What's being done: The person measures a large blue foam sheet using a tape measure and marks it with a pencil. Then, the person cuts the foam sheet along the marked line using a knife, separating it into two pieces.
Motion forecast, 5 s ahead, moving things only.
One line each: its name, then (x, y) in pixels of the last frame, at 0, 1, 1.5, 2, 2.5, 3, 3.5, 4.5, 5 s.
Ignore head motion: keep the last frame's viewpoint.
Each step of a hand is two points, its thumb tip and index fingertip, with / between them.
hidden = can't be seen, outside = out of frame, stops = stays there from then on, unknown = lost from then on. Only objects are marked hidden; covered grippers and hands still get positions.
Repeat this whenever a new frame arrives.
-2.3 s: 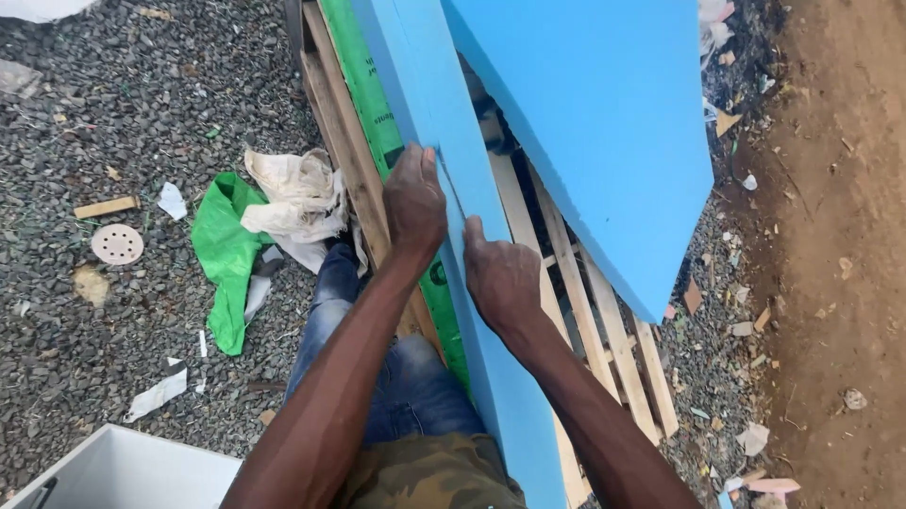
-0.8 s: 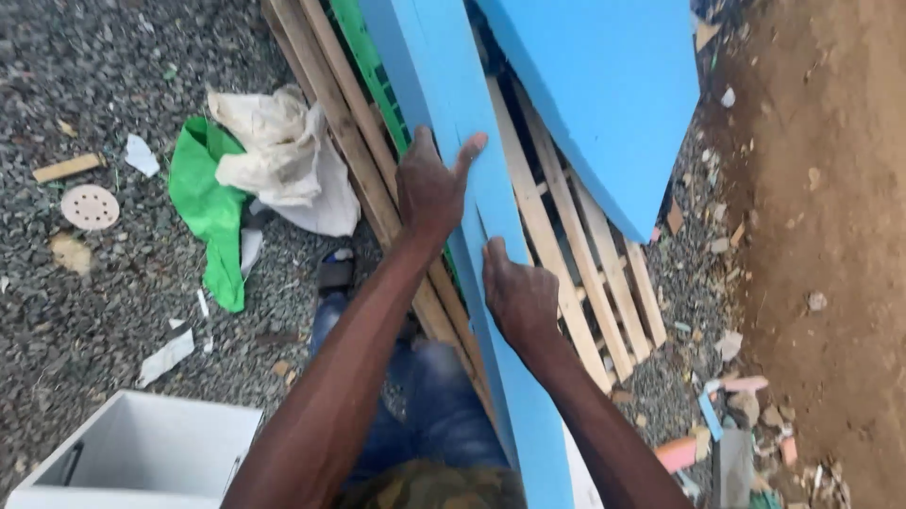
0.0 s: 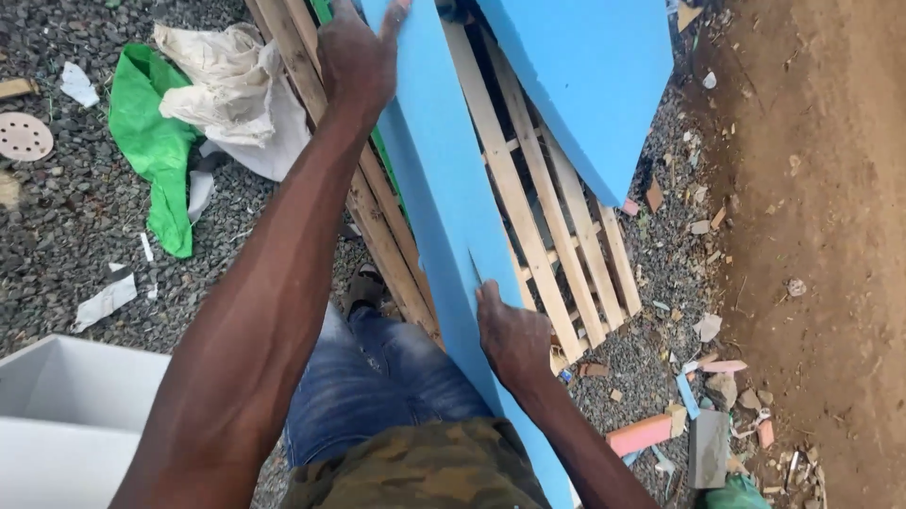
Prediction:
thin-bladed knife: (476, 271) (503, 387) (515, 351) (506, 348) (538, 420) (526, 411) (544, 478) outside outside
long blue foam strip: (453, 212) (467, 266) (466, 247) (479, 258) (490, 290) (503, 342) (509, 373) (537, 425) (537, 472)
left hand: (407, 7)/(374, 24) (465, 189)/(423, 203) (452, 169)/(418, 180) (500, 263)/(463, 271) (498, 282)/(465, 277) (532, 368)/(471, 328) (529, 357)/(484, 341) (562, 432)/(512, 417) (551, 456)/(480, 428)
right hand: (478, 300)/(488, 300) (507, 416)/(514, 415) (521, 376)/(527, 381) (514, 367)/(520, 372) (540, 446)/(547, 448) (523, 429)/(534, 429) (546, 505)/(551, 502) outside outside

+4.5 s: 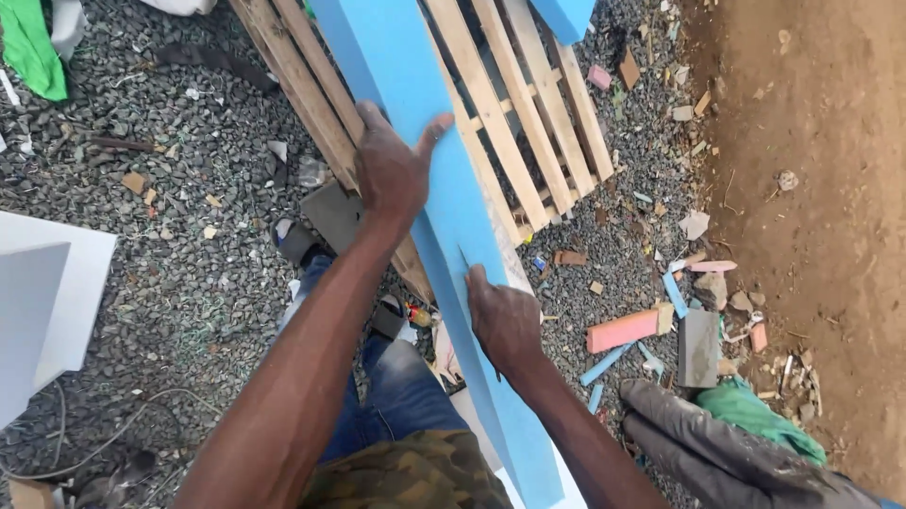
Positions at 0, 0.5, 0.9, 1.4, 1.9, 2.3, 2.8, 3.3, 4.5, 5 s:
thin-bladed knife: (466, 262) (490, 363) (535, 325) (540, 310) (551, 302) (542, 305) (543, 310) (567, 338) (590, 383) (593, 371)
long blue foam strip: (418, 120) (452, 251) (515, 267) (545, 283) (568, 269) (563, 252) (592, 292) (596, 320) (651, 452) (578, 324)
left hand: (449, 118)/(388, 120) (439, 158)/(349, 141) (479, 229)/(453, 221) (511, 220)/(518, 214) (512, 214)/(531, 209) (517, 244)/(523, 243) (526, 250)/(537, 237) (502, 252)/(533, 240) outside (594, 331)/(542, 338)
right hand: (470, 283)/(475, 283) (498, 392)/(504, 396) (535, 349)/(541, 353) (546, 327)/(554, 329) (556, 319)/(563, 326) (546, 325)/(552, 328) (548, 324)/(557, 325) (574, 360)/(580, 357) (600, 399)/(599, 394) (602, 392)/(603, 391)

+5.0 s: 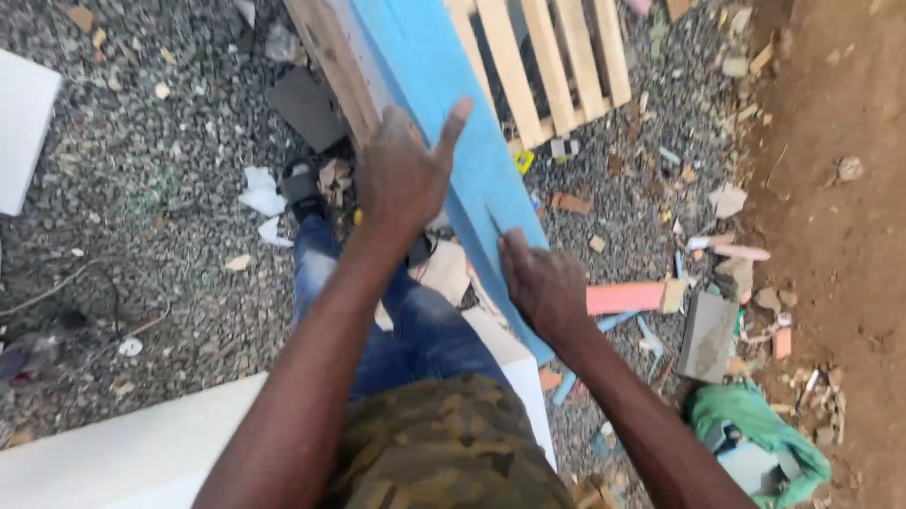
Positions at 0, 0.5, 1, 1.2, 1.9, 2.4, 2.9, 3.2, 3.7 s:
thin-bladed knife: (497, 225) (522, 290) (542, 330) (527, 319) (542, 352) (616, 356) (515, 99) (510, 96) (490, 98)
long blue foam strip: (439, 92) (420, 72) (434, 84) (439, 85) (441, 79) (409, 41) outside outside outside
left hand: (469, 117)/(415, 145) (461, 127)/(424, 136) (466, 130)/(428, 129) (466, 126)/(429, 138) (464, 125)/(416, 144) (469, 128)/(429, 145) (474, 132)/(435, 129) (435, 132)/(422, 135) outside
right hand: (502, 251)/(508, 256) (527, 312)/(531, 314) (543, 347)/(548, 345) (528, 336)/(533, 326) (550, 378)/(549, 365) (607, 386)/(602, 387) (493, 169)/(508, 179) (443, 163)/(507, 134) (440, 153)/(495, 146)

